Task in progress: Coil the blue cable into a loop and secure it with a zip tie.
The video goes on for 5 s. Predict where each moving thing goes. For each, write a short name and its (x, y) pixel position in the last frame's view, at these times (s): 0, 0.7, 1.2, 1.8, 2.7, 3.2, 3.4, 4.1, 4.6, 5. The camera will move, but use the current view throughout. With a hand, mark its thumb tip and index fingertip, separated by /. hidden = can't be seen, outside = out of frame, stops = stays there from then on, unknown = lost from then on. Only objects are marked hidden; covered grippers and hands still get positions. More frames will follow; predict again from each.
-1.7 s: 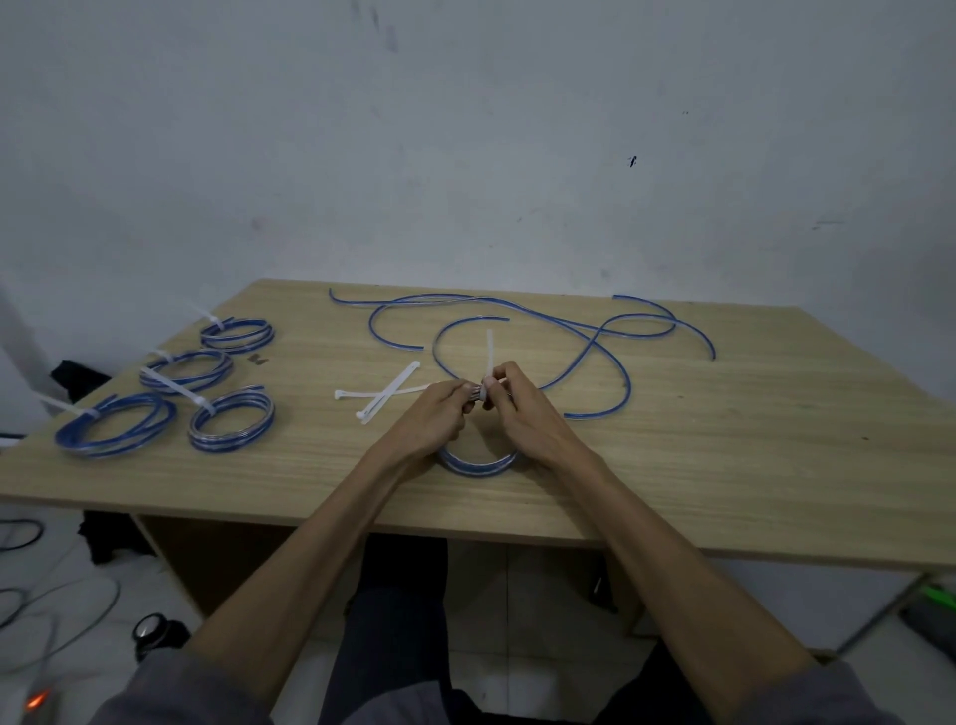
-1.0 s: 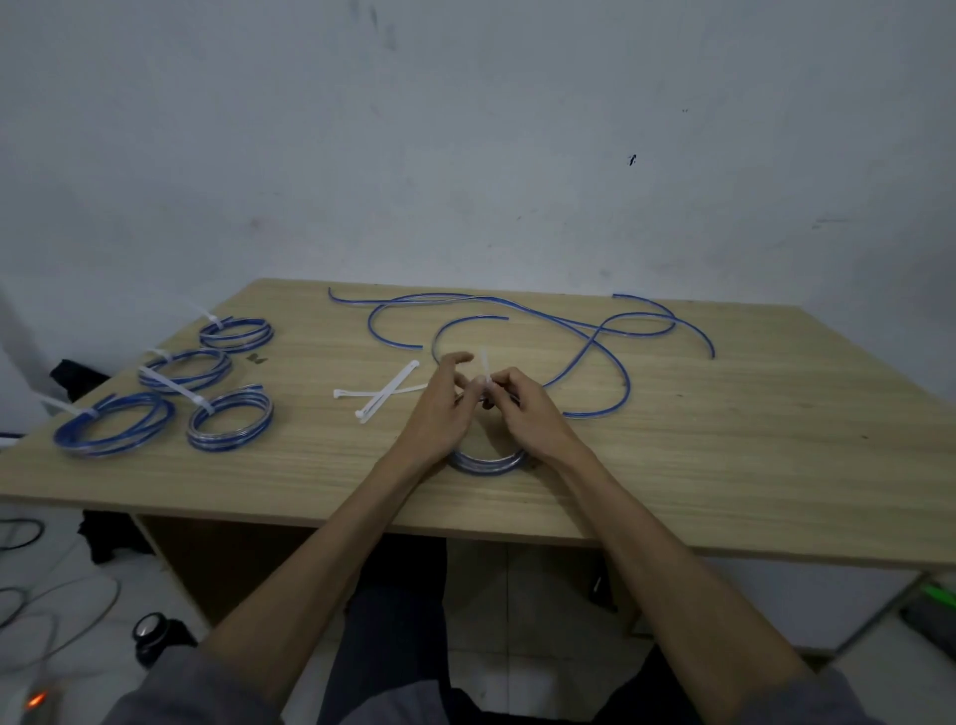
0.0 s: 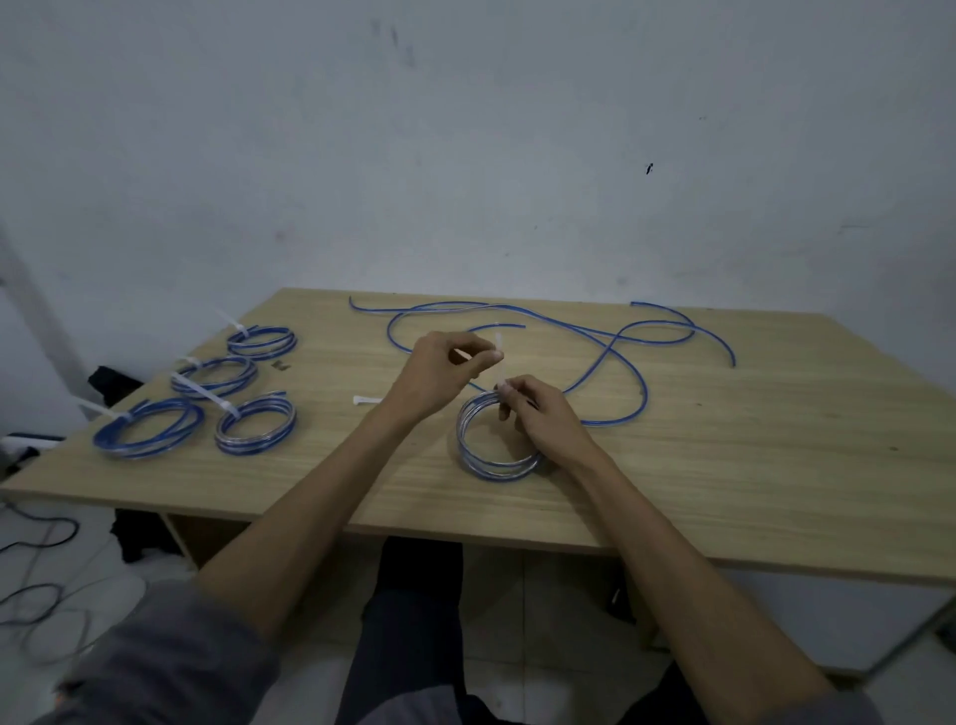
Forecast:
coiled blue cable: (499, 435) (497, 404) (491, 419) (492, 423) (493, 437) (457, 409) (390, 362) (291, 366) (299, 370) (302, 371)
white zip tie: (497, 362) (501, 351) (491, 365) (497, 372) (484, 364) (443, 325) (360, 299) (253, 322) (266, 335) (267, 335)
left hand: (497, 352)/(496, 359) (477, 372)/(488, 384) (478, 377)/(482, 395) (481, 382)/(483, 395) (489, 365)/(491, 372) (447, 328)/(457, 338) (365, 292)/(372, 310) (260, 326)/(257, 343) (266, 346)/(267, 350) (295, 320)/(280, 327)
right hand: (502, 383)/(494, 394) (501, 356)/(492, 359) (488, 372)/(489, 372) (495, 369)/(490, 377) (485, 377)/(478, 378) (460, 353)/(454, 352) (417, 352)/(426, 340) (317, 358)/(329, 359) (331, 351)/(340, 345) (363, 337)/(366, 344)

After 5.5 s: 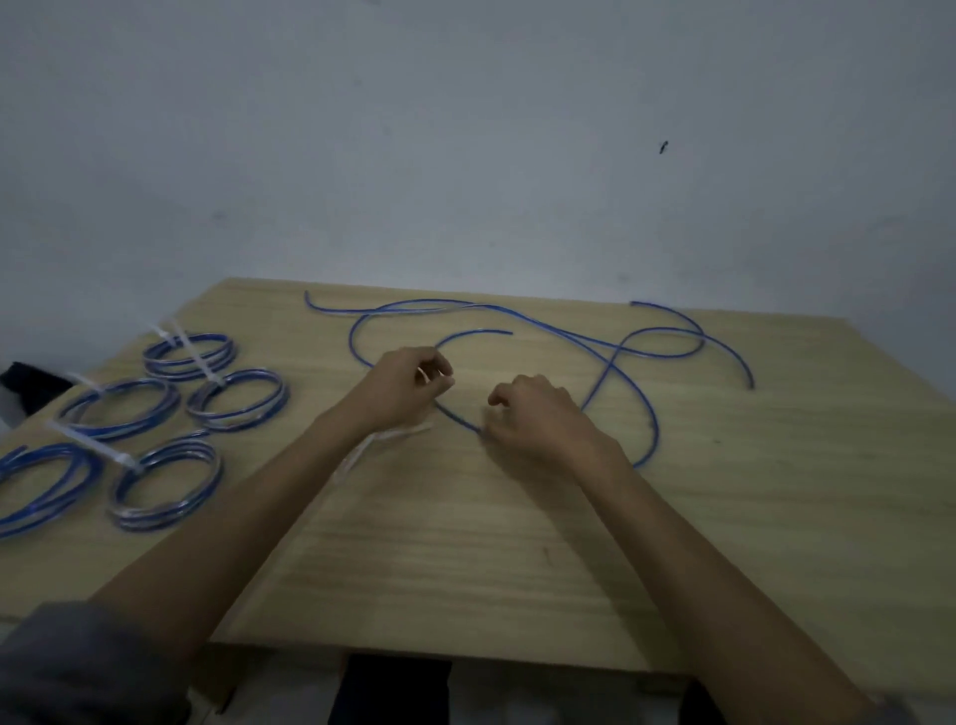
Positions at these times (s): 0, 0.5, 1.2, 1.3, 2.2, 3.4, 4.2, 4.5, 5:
blue cable: (597, 384) (573, 354) (593, 288) (581, 306) (560, 349) (459, 476) (479, 414) (481, 416) (511, 366)
left hand: (447, 380)/(446, 378) (495, 365)/(474, 377) (468, 322)/(480, 349) (460, 367)/(470, 362) (504, 465)/(521, 463) (405, 407)/(419, 405) (397, 340)/(413, 381) (428, 355)/(427, 416) (522, 449)/(514, 493)
right hand: (484, 417)/(490, 400) (547, 359)/(549, 361) (581, 291)/(576, 288) (570, 316)/(562, 308) (575, 362)/(576, 382) (451, 502)/(460, 516) (529, 418)/(560, 434) (547, 401)/(577, 413) (534, 366)/(552, 389)

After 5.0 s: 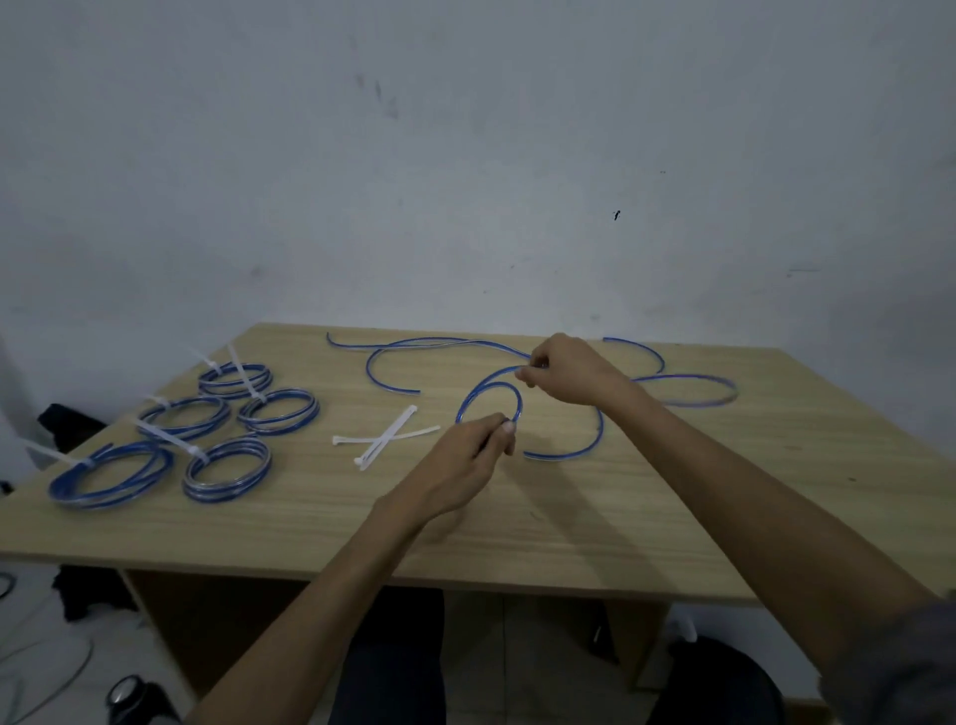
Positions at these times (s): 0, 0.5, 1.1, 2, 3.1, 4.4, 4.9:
blue cable: (502, 375) (489, 394) (474, 398) (453, 403) (425, 287) (491, 396) (488, 397)
left hand: (510, 421)/(505, 455) (494, 427)/(500, 454) (488, 429)/(497, 459) (467, 398)/(486, 424) (396, 255)/(384, 259) (476, 377)/(484, 417) (462, 351)/(483, 418)
right hand: (519, 369)/(533, 388) (507, 396)/(498, 396) (522, 385)/(505, 389) (478, 407)/(479, 405) (472, 392)/(452, 410) (517, 360)/(509, 347) (512, 361)/(486, 361)

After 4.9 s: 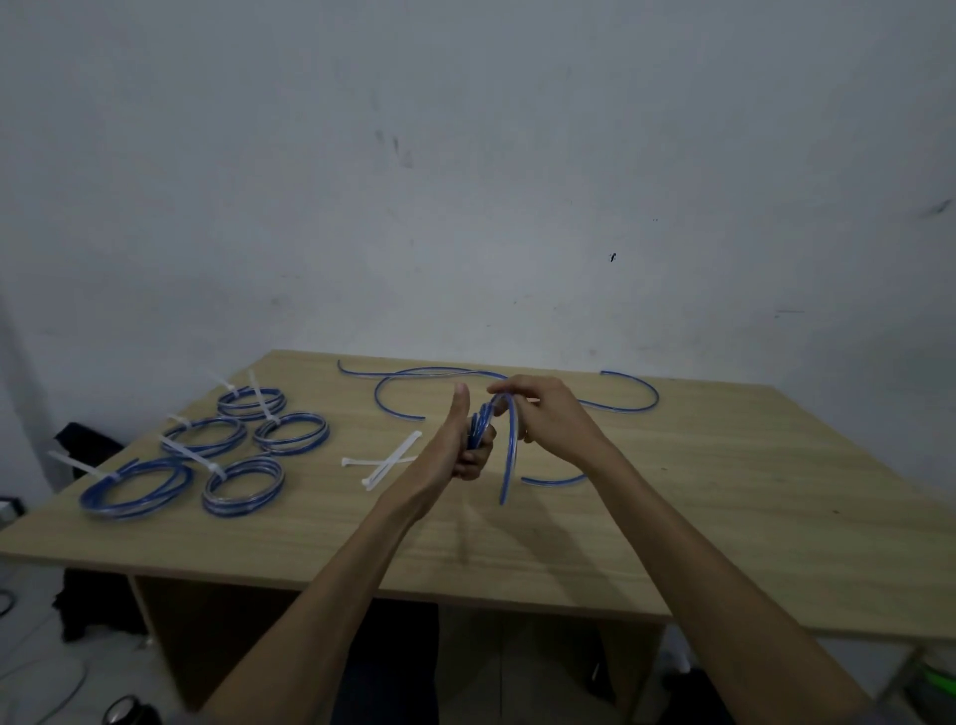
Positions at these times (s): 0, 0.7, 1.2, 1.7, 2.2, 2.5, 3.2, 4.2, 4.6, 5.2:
blue cable: (488, 423) (448, 413) (441, 407) (450, 425) (440, 472) (436, 485) (446, 456) (363, 471) (351, 475) (309, 460)
left hand: (466, 381)/(484, 443) (464, 374)/(472, 420) (429, 360)/(441, 378) (451, 381)/(447, 401) (447, 378)/(455, 448) (465, 404)/(457, 459) (422, 397)/(425, 446) (349, 419)/(346, 462) (337, 431)/(330, 463) (296, 420)/(286, 449)
right hand: (512, 391)/(488, 390) (477, 412)/(464, 406) (455, 432)/(453, 447) (426, 467)/(466, 367) (462, 429)/(445, 414) (452, 450)/(450, 444) (465, 427)/(477, 448) (383, 441)/(394, 457) (360, 446)/(381, 463) (367, 476)/(367, 476)

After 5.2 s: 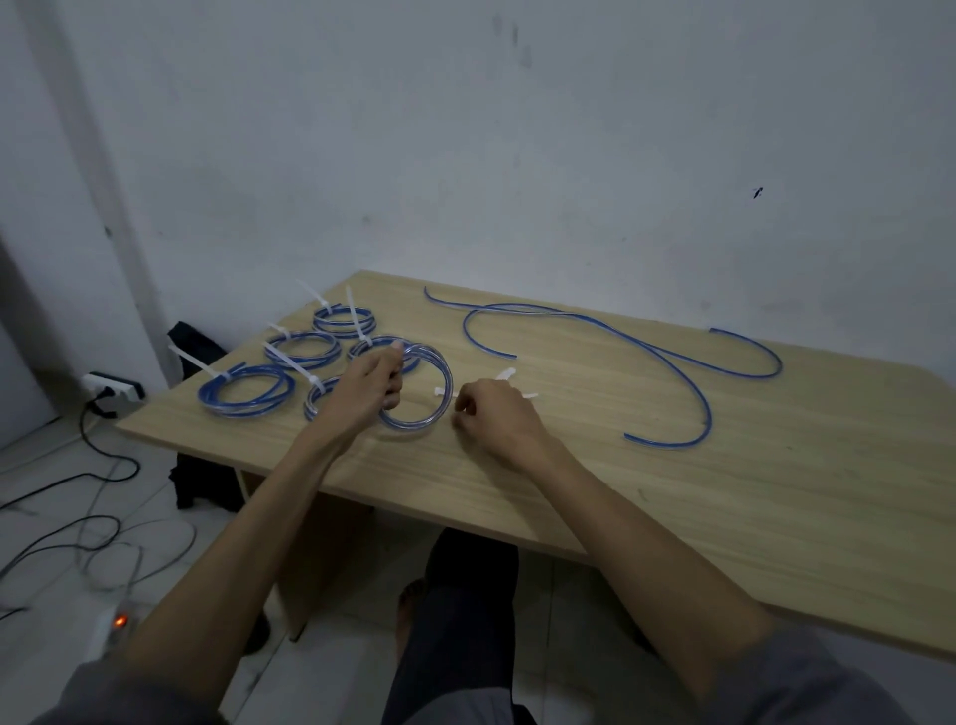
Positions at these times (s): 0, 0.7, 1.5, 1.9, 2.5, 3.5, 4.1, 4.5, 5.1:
blue cable: (411, 386) (449, 357) (510, 376) (519, 390) (523, 406) (523, 412) (541, 422) (547, 424) (549, 425)
white zip tie: (484, 395) (517, 319) (525, 352) (513, 361) (525, 352) (534, 374) (542, 377) (553, 371) (550, 379)
left hand: (400, 343)/(390, 371) (420, 324)/(428, 354) (490, 339)/(512, 365) (501, 355)/(509, 376) (521, 360)/(527, 361) (521, 366)/(528, 371) (532, 372)/(537, 378) (540, 374)/(550, 377) (542, 372)/(549, 379)
right hand: (462, 409)/(461, 409) (559, 318)/(550, 321) (548, 358)/(536, 357) (543, 377)/(537, 376) (543, 364)/(542, 360) (547, 355)/(544, 348) (554, 351)/(552, 359) (570, 342)/(569, 350) (567, 347)/(565, 352)

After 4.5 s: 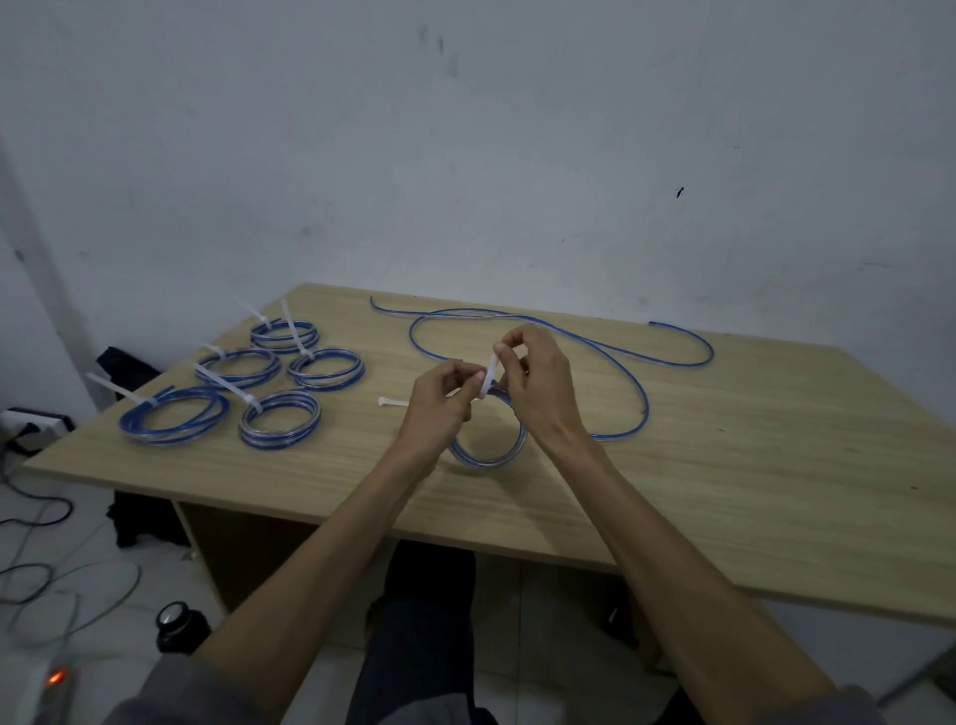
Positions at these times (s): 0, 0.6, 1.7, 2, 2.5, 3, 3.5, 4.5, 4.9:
blue cable: (487, 426) (489, 427) (492, 454) (492, 460) (490, 454) (474, 444) (428, 385) (367, 333) (350, 334)
white zip tie: (490, 374) (488, 382) (501, 387) (499, 387) (499, 375) (466, 359) (411, 322) (352, 310) (351, 304)
left hand: (478, 377)/(487, 380) (480, 376)/(486, 382) (498, 388)/(504, 388) (497, 398)/(504, 408) (490, 397)/(496, 411) (470, 392)/(476, 395) (415, 341)/(422, 352) (339, 321)/(338, 326) (398, 314)/(394, 304)
right hand: (504, 344)/(503, 352) (501, 350)/(501, 354) (502, 354)/(500, 364) (504, 350)/(500, 360) (503, 339)/(495, 357) (464, 372)/(461, 388) (444, 342)/(444, 357) (401, 328)/(397, 329) (440, 334)/(441, 339)

